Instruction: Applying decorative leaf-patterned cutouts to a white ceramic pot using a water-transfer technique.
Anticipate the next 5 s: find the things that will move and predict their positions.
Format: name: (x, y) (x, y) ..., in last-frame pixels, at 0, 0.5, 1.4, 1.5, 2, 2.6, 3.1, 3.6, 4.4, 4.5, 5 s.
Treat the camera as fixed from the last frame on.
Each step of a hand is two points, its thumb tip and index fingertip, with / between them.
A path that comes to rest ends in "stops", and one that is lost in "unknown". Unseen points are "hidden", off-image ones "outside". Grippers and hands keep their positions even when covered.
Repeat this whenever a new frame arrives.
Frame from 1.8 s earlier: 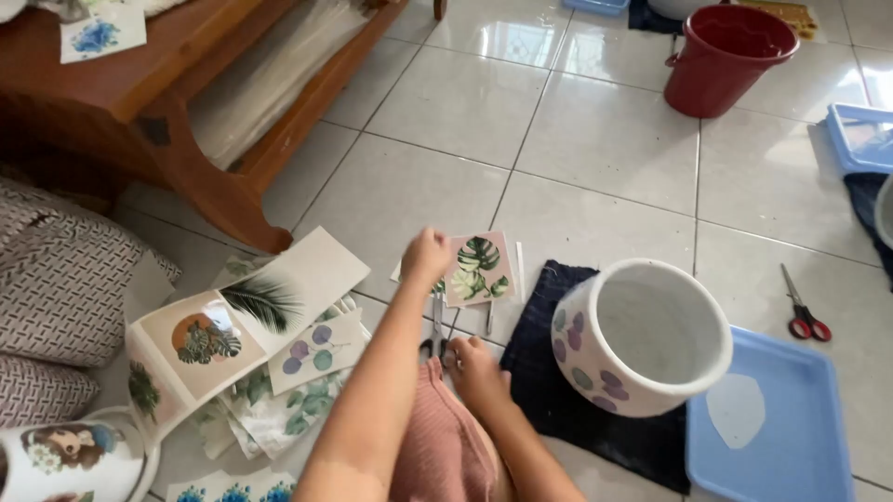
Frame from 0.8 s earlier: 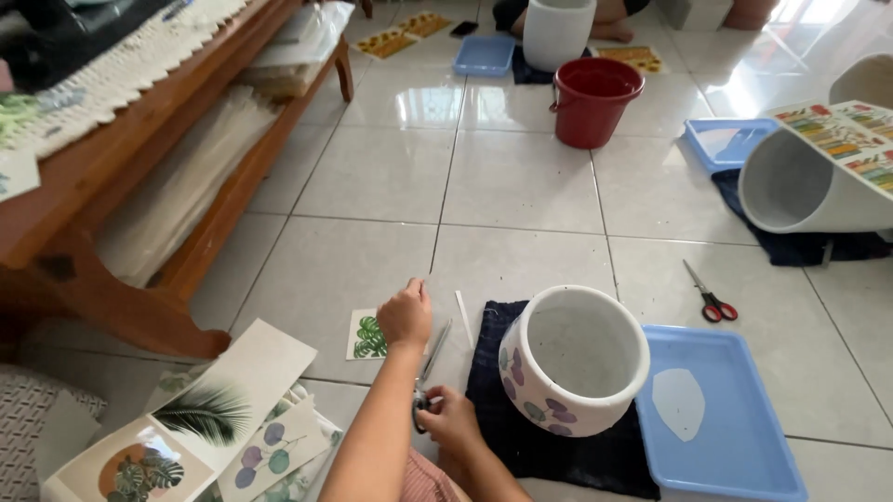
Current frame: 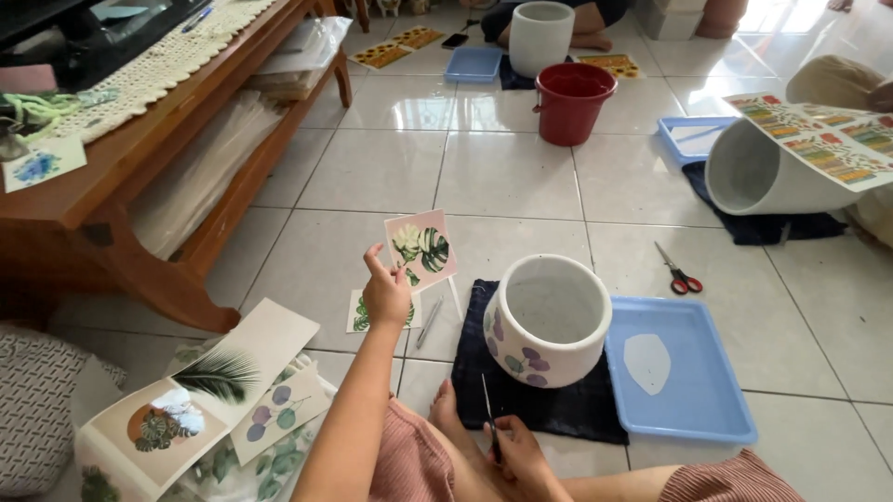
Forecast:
pink monstera leaf decal sheet: (420, 251) (421, 282) (414, 320) (414, 320) (413, 322) (404, 300) (396, 290) (383, 262) (396, 258) stops
left hand: (397, 272)/(379, 248) (396, 285)/(391, 277) (383, 311)/(379, 314) (384, 312)/(379, 313) (383, 316)/(384, 319) (377, 304)/(377, 301) (372, 298)/(370, 293) (367, 290)/(364, 285) (376, 290)/(372, 286) stops

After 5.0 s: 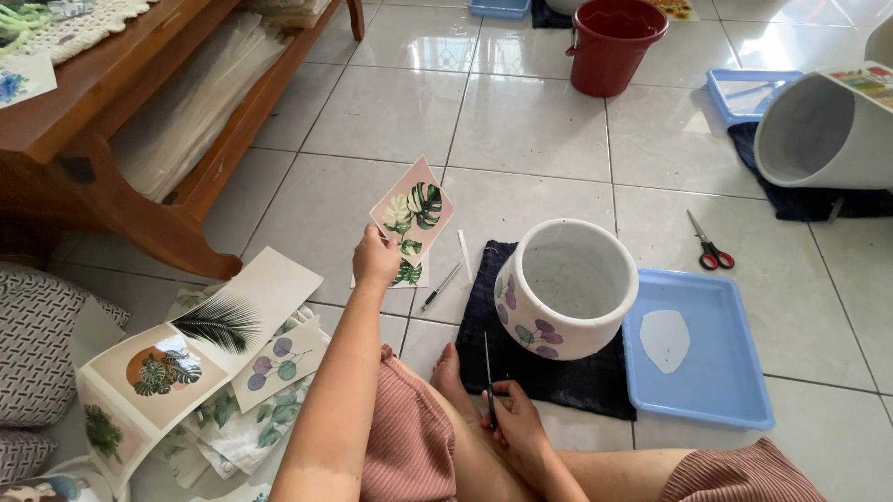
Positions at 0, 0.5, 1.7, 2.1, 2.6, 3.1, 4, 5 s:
pink monstera leaf decal sheet: (412, 211) (417, 205) (717, 347) (695, 359) (682, 351) stops
black-handled scissors: (490, 385) (434, 322) (477, 310) stops
left hand: (390, 244)/(384, 238) (394, 231)/(390, 228) (710, 399)/(697, 408) (680, 369)/(676, 330) (668, 369)/(669, 333) (669, 372)/(673, 334) (684, 375)/(675, 341) (663, 373)/(672, 347)
right hand: (489, 394)/(486, 391) (432, 345)/(441, 333) (750, 347)/(759, 328) (686, 339)/(698, 314) (675, 336)/(690, 314) (678, 337)/(694, 315) (680, 361)/(706, 343) (687, 361)/(712, 343)

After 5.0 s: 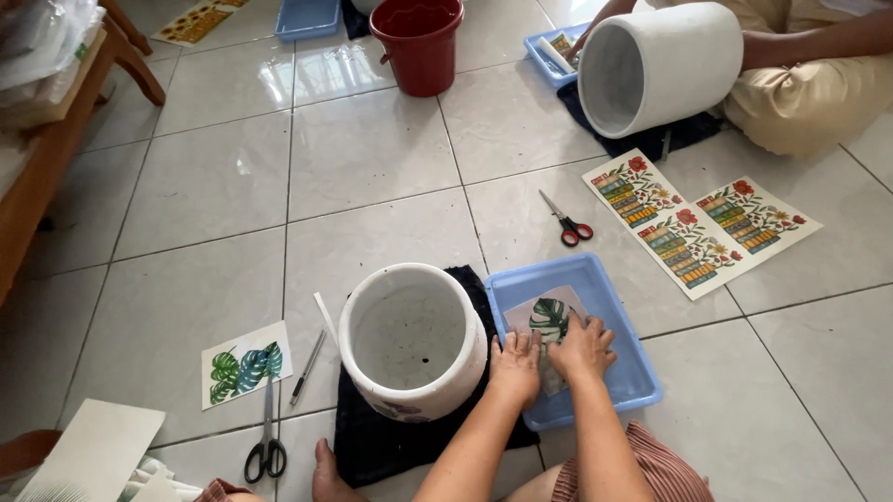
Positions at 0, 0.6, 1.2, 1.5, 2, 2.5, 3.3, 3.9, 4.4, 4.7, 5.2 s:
left hand: (531, 367)/(536, 335) (531, 364)/(537, 335) (531, 363)/(537, 335) (530, 363)/(538, 335) (529, 366)/(538, 335) (528, 367)/(538, 337) (554, 395)/(539, 342) (541, 397)/(536, 336) stops
right hand: (554, 345)/(573, 316) (551, 343)/(573, 317) (553, 342)/(575, 318) (552, 341)/(575, 317) (547, 342)/(570, 315) (550, 333)/(570, 307) (551, 320)/(583, 302) (555, 319)/(584, 309) (562, 324)/(583, 312) (566, 317)/(575, 312) (583, 313)/(584, 308)

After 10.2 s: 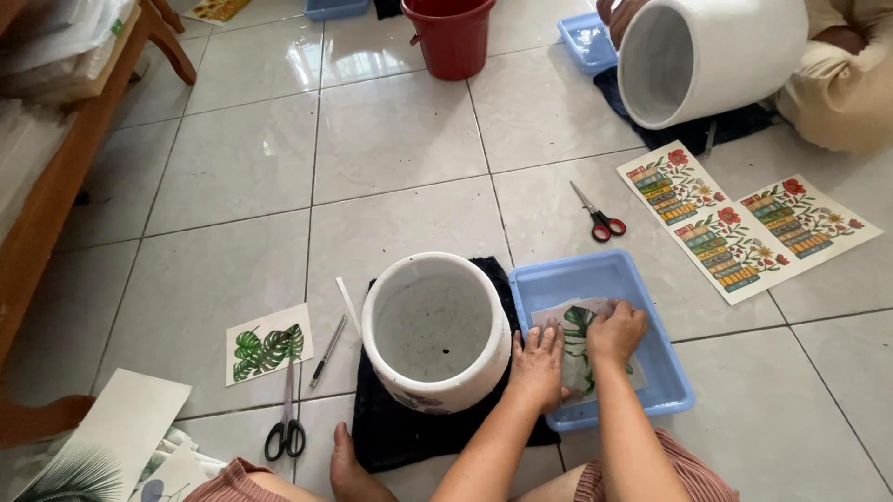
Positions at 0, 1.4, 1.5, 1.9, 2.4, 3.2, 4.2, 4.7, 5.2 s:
pink monstera leaf decal sheet: (579, 349) (578, 349) (580, 340) (575, 326) (573, 326) (572, 332) (572, 324) stops
left hand: (564, 394)/(559, 328) (573, 393)/(554, 325) (570, 384)/(556, 329) (567, 345)/(573, 331) (563, 342)/(567, 340) (572, 345)/(571, 345) (569, 359)/(571, 361) (597, 366)/(592, 359) (597, 349)/(597, 350)
right hand: (600, 316)/(611, 306) (602, 312)/(604, 301) (600, 318)/(606, 301) (595, 330)/(607, 315) (608, 342)/(615, 331) (602, 345)/(616, 332) (620, 349)/(617, 340) (618, 343)/(615, 341) (609, 337)/(613, 340)

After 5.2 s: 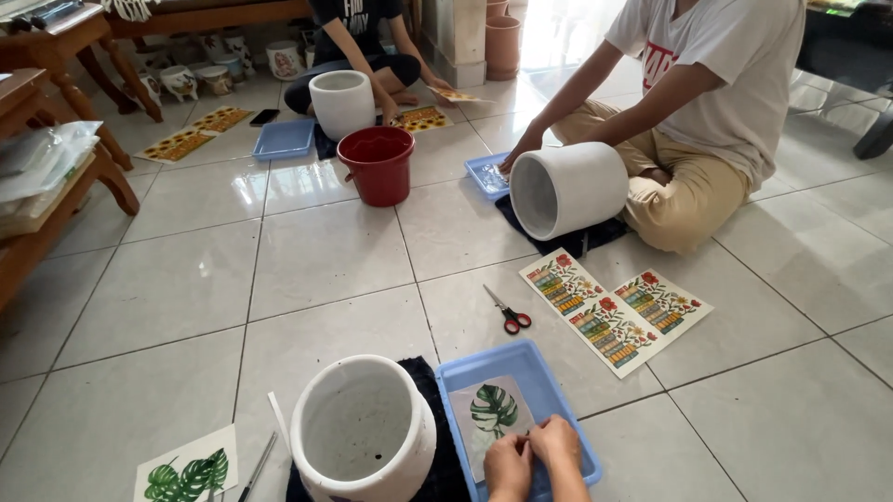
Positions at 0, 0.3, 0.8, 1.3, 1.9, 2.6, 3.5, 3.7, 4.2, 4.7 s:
left hand: (527, 445)/(527, 447) (531, 448)/(527, 457) (523, 451)/(522, 442) (527, 478)/(520, 438) (529, 476)/(523, 442) (530, 474)/(523, 436) (528, 480)/(521, 439) stops

